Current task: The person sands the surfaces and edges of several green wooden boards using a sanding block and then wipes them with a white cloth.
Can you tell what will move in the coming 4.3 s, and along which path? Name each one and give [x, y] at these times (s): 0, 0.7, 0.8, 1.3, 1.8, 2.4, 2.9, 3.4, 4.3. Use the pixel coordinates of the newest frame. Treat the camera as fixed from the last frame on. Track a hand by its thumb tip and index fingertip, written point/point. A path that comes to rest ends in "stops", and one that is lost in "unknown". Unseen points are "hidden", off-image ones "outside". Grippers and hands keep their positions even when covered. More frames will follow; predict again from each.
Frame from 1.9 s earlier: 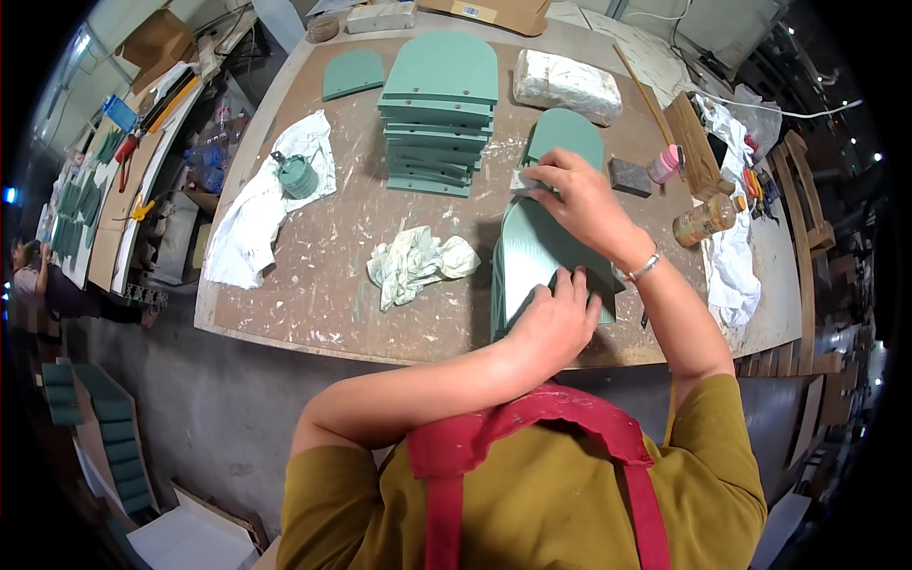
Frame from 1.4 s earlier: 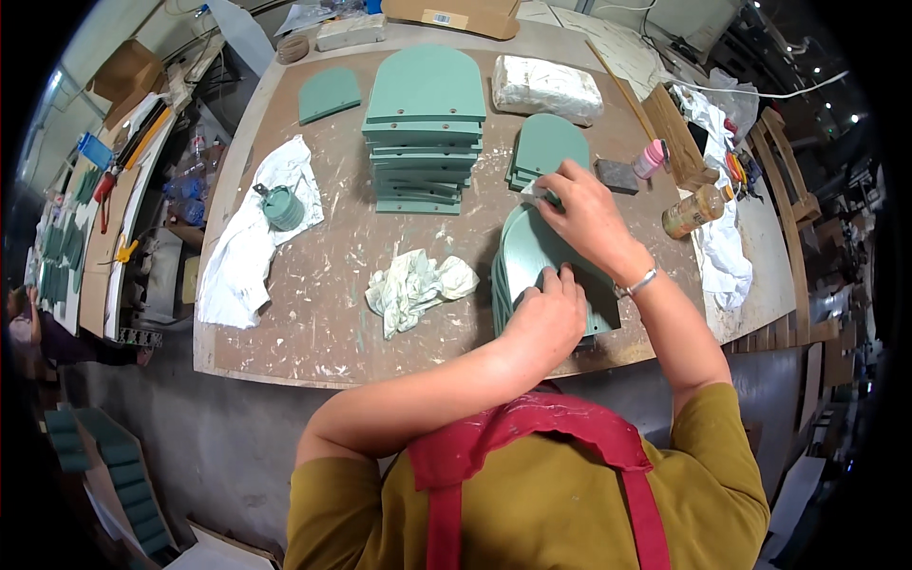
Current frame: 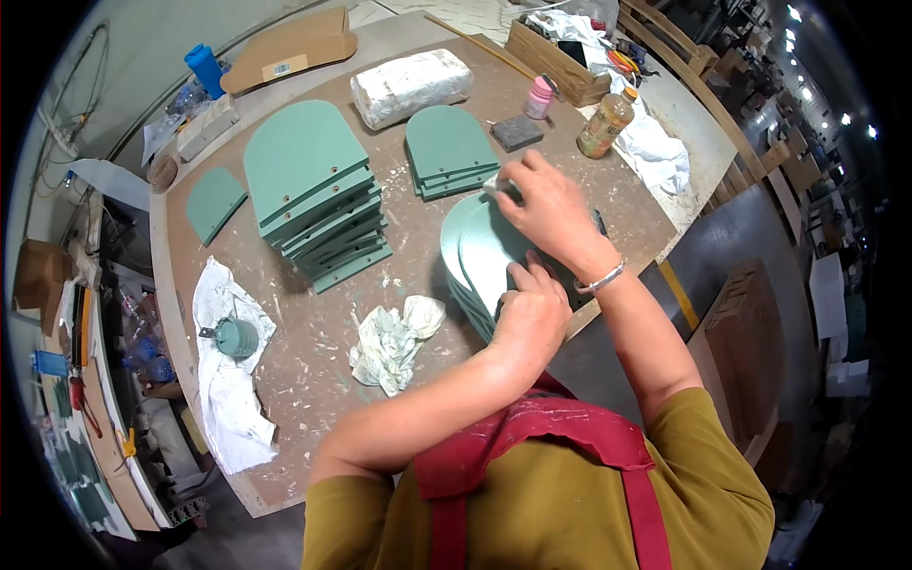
small green and white sanding block: [500, 187] [559, 207] [568, 216] [610, 286] [627, 255] [604, 278] [603, 223] [551, 220] [491, 193]
green arched wooden board: [506, 255] [518, 256] [516, 256] [527, 260] [539, 261] [548, 264] [543, 265] [549, 260] [544, 254]
left hand: [537, 299]/[534, 267] [547, 303]/[534, 265] [547, 303]/[533, 265] [541, 304]/[529, 267] [541, 303]/[533, 266] [538, 305]/[532, 271] [527, 287]/[514, 251] [532, 274]/[517, 232] [530, 279]/[516, 239]
right hand: [505, 196]/[514, 184] [558, 212]/[569, 203] [567, 221]/[578, 213] [608, 292]/[621, 287] [630, 274]/[629, 241] [618, 288]/[607, 261] [615, 236]/[601, 208] [566, 217]/[550, 201] [504, 185]/[479, 188]

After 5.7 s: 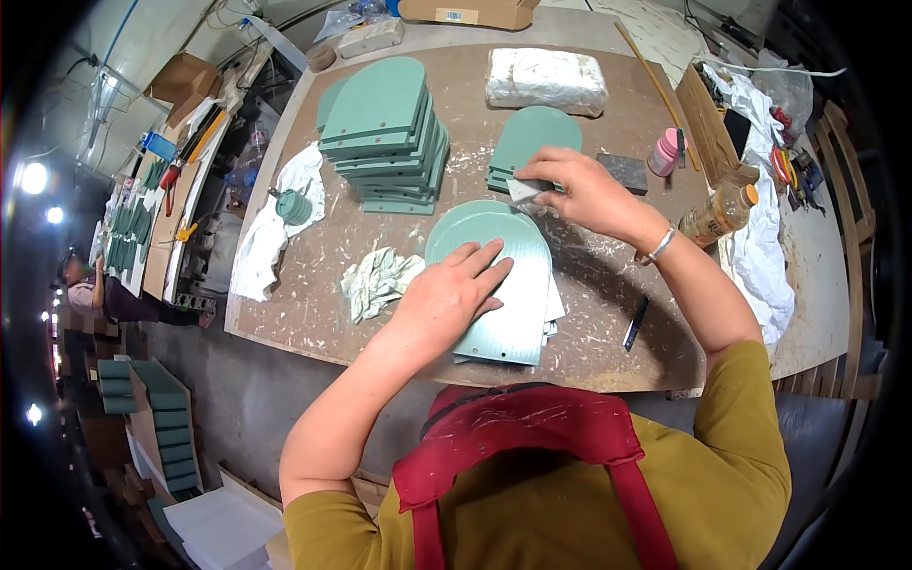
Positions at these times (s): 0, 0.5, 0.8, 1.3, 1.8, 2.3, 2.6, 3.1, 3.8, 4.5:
small green and white sanding block: [527, 188] [611, 264] [586, 365] [520, 374] [391, 367] [540, 283] [540, 249] [539, 250] [460, 302] [438, 298]
crumpled stained white cloth: [378, 281] [378, 281] [378, 281] [378, 281] [378, 281] [389, 276] [453, 319] [470, 356] [470, 253] [535, 204]
green arched wooden board: [502, 288] [483, 291] [488, 296] [480, 304] [475, 305] [472, 296] [494, 275] [502, 276] [500, 290] [501, 288]
left hand: [497, 308]/[506, 264] [477, 308]/[501, 264] [473, 323]/[512, 282] [483, 316]/[519, 281] [484, 311]/[519, 275] [389, 276]/[401, 258] [453, 324]/[471, 293] [447, 358]/[479, 341] [448, 267]/[466, 248] [519, 203]/[529, 187]
right hand: [540, 202]/[522, 175] [609, 288]/[619, 248] [571, 378]/[597, 352] [508, 378]/[535, 370] [383, 381]/[397, 356] [554, 292]/[549, 270] [552, 247]/[549, 234] [547, 248]/[551, 231] [471, 308]/[490, 277] [437, 305]/[467, 273]

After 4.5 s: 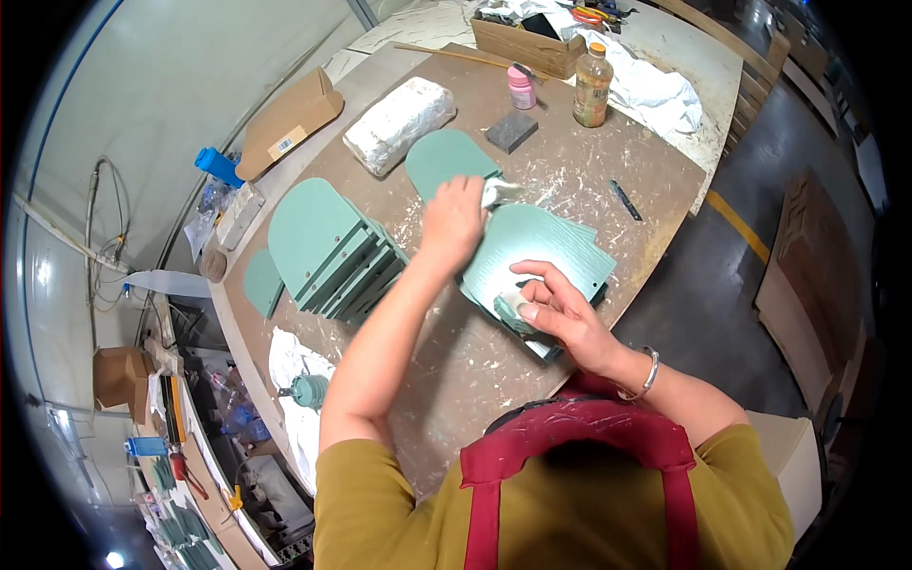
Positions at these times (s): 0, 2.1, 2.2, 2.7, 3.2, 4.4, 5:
small green and white sanding block: [514, 309] [498, 312] [545, 291] [556, 160] [505, 189] [541, 143] [550, 163]
crumpled stained white cloth: [496, 192] [579, 167] [490, 198] [447, 343] [427, 361] stops
green arched wooden board: [539, 264] [531, 266] [531, 266] [535, 274] [527, 286] [484, 266] [537, 263]
left hand: [480, 210]/[476, 192] [570, 178]/[570, 169] [476, 192]/[480, 176] [440, 330]/[406, 297] [535, 338]/[485, 341] [457, 297]/[447, 302] [485, 312]/[470, 322]
right hand: [521, 312]/[512, 273] [506, 327]/[502, 292] [550, 308]/[540, 273] [567, 165]/[549, 152] [514, 190]/[498, 181] [552, 135]/[532, 138] [568, 149]/[547, 156]

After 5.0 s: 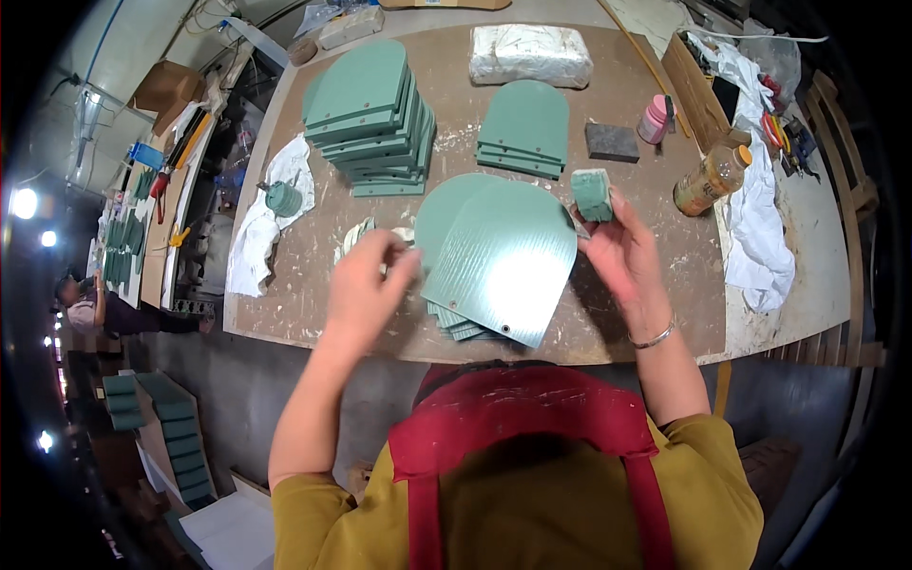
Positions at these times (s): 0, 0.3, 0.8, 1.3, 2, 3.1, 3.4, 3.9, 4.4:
small green and white sanding block: [591, 195] [585, 183] [513, 152] [415, 291] [440, 183] [508, 148] [480, 149] [547, 166] [584, 199]
green arched wooden board: [506, 259] [503, 256] [487, 242] [483, 236] [490, 236] [507, 235] [514, 240] stops
left hand: [416, 255]/[402, 252] [442, 300]/[419, 308] [493, 316]/[479, 284] [564, 320]/[549, 246] [569, 314]/[553, 239] [538, 265]/[535, 219] [512, 283]/[513, 225] stops
right hand: [618, 199]/[596, 187] [609, 185]/[592, 177] [525, 158]/[513, 146] [427, 288]/[412, 278] [455, 184]/[440, 175] [503, 156]/[506, 141] [485, 154]/[490, 139] [542, 164]/[553, 161] [585, 201]/[594, 190]

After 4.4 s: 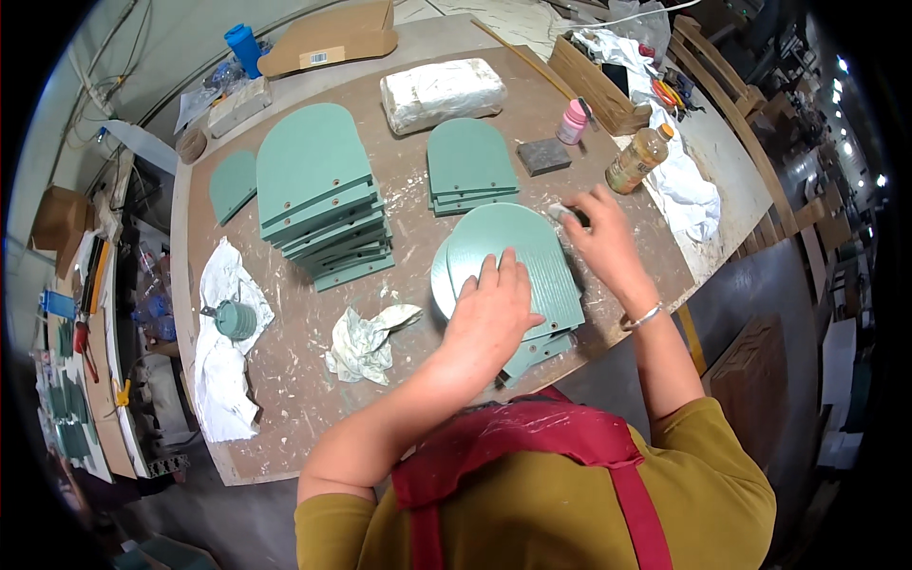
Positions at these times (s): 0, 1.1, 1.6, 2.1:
small green and white sanding block: [564, 215] [558, 233] [572, 242] [598, 310]
left hand: [533, 320]/[515, 266] [506, 320]/[503, 264] [503, 314]/[505, 258] [505, 308]/[505, 257]
right hand: [568, 217]/[570, 204] [569, 248]/[553, 222] [584, 260]/[573, 230] [610, 323]/[605, 293]

